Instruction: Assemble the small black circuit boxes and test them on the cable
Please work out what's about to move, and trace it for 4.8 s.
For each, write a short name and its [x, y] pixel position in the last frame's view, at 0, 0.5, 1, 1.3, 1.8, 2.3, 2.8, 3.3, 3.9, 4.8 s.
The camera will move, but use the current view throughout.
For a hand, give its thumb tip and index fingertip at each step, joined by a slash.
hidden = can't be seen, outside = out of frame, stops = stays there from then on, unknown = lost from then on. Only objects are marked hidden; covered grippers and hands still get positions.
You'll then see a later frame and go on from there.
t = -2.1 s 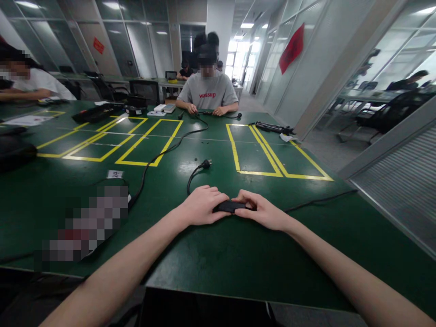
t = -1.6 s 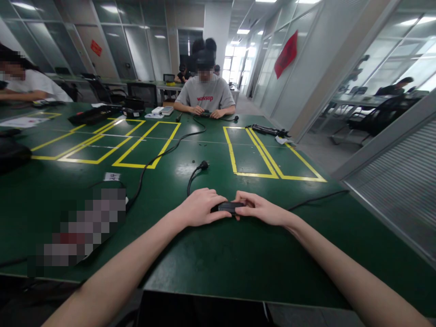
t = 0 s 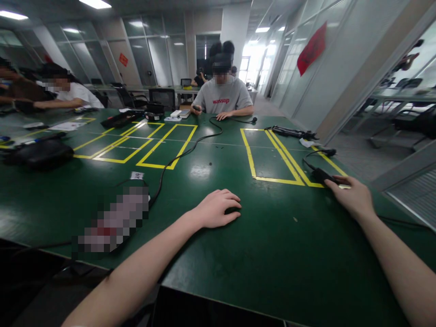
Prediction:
circuit board on black power cable: hidden [329, 179] [324, 178] [322, 178] [322, 178] [325, 178] [341, 178] [314, 179] [244, 215] [246, 210]
black box top cover: hidden [335, 176] hidden hidden hidden hidden [321, 179] [302, 178] [240, 200] [242, 192]
black box bottom shell: hidden [322, 181] hidden hidden hidden hidden [328, 188] [307, 184] [245, 228] [246, 225]
left hand: [240, 215]/[241, 212] [240, 215]/[241, 211] [238, 214]/[241, 211] [238, 213]/[241, 211] [238, 214]/[241, 210] [237, 214]/[240, 210] [237, 214]/[240, 210] [238, 214]/[241, 210] [242, 233]/[242, 210] [232, 207]/[236, 207]

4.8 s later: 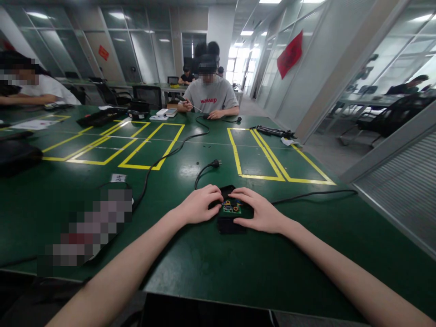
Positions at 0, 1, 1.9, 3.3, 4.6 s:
black box top cover: [228, 191] [228, 191] [228, 191] [230, 200] [231, 204]
black box bottom shell: [232, 226] [232, 226] [229, 213] [228, 214] hidden
left hand: [219, 206]/[223, 206] [212, 208]/[217, 208] [216, 205]/[219, 207] [225, 217]/[228, 199] [233, 215]/[226, 207]
right hand: [234, 218]/[227, 198] [242, 210]/[239, 213] [240, 214]/[242, 214] [240, 207]/[244, 205] [235, 212]/[234, 209]

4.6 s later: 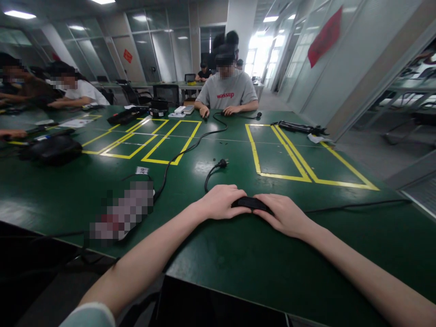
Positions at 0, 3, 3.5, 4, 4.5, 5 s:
circuit board on black power cable: [249, 205] hidden [333, 179] [316, 179] [300, 179] [250, 206]
black box top cover: [249, 202] hidden hidden hidden [288, 178] [270, 183]
black box bottom shell: hidden hidden hidden [328, 177] [292, 185] [248, 213]
left hand: [250, 213]/[243, 204] [244, 212]/[247, 205] [244, 212]/[248, 206] [242, 211]/[247, 205] [240, 208]/[246, 201] [245, 226]/[248, 200]

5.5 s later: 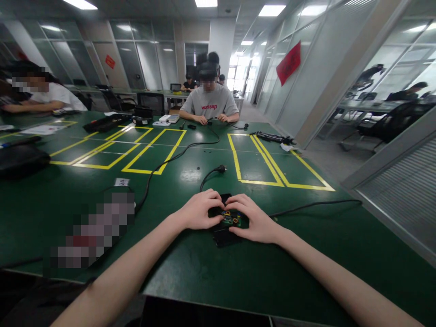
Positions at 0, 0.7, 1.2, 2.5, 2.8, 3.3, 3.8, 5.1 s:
circuit board on black power cable: [232, 218] [226, 208] [230, 214] [229, 210] [230, 212] [228, 212] [226, 211] [230, 211]
black box top cover: [225, 198] [225, 198] [225, 198] [225, 198] [225, 198] [225, 198] [224, 197] [230, 208]
black box bottom shell: [228, 238] [228, 238] [228, 238] [228, 238] [230, 219] [228, 218] [226, 217] [230, 216]
left hand: [222, 219]/[225, 213] [218, 208]/[217, 209] [217, 216]/[219, 214] [222, 213]/[217, 210] [222, 217]/[219, 210] [218, 218]/[214, 214] [213, 199]/[219, 188] [219, 218]/[222, 207]
right hand: [231, 225]/[226, 212] [236, 210]/[233, 202] [237, 212]/[238, 217] [240, 210]/[240, 211] [241, 213]/[245, 218] [239, 218]/[240, 219] [234, 201]/[234, 197] [234, 219]/[226, 206]

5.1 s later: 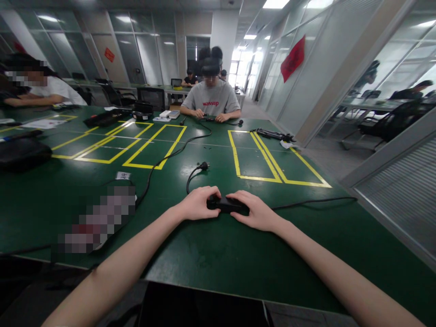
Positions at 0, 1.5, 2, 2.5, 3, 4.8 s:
circuit board on black power cable: [228, 206] [305, 167] [294, 176] [299, 178] [296, 177] [287, 179]
black box top cover: [228, 203] [303, 164] [292, 174] [303, 173] hidden [276, 178]
black box bottom shell: [228, 211] hidden hidden [295, 180] hidden [279, 184]
right hand: [232, 214]/[224, 201] [294, 171]/[303, 173] [291, 179]/[298, 176] [306, 175]/[307, 176] [293, 180]/[293, 176] [279, 182]/[282, 178]

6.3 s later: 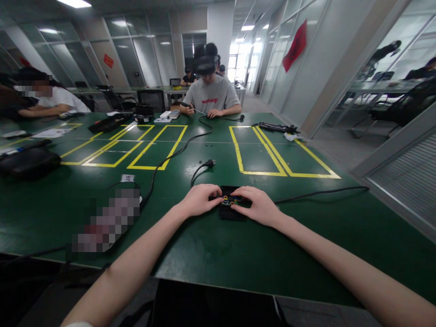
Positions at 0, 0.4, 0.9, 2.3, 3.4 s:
left hand: [222, 200]/[220, 199] [220, 194]/[218, 197] [214, 205]/[215, 207] [218, 196]/[220, 192] [217, 196]/[222, 189]
right hand: [232, 205]/[230, 199] [234, 199]/[230, 190] [244, 204]/[243, 207] [240, 193]/[238, 194] [239, 198]/[236, 190]

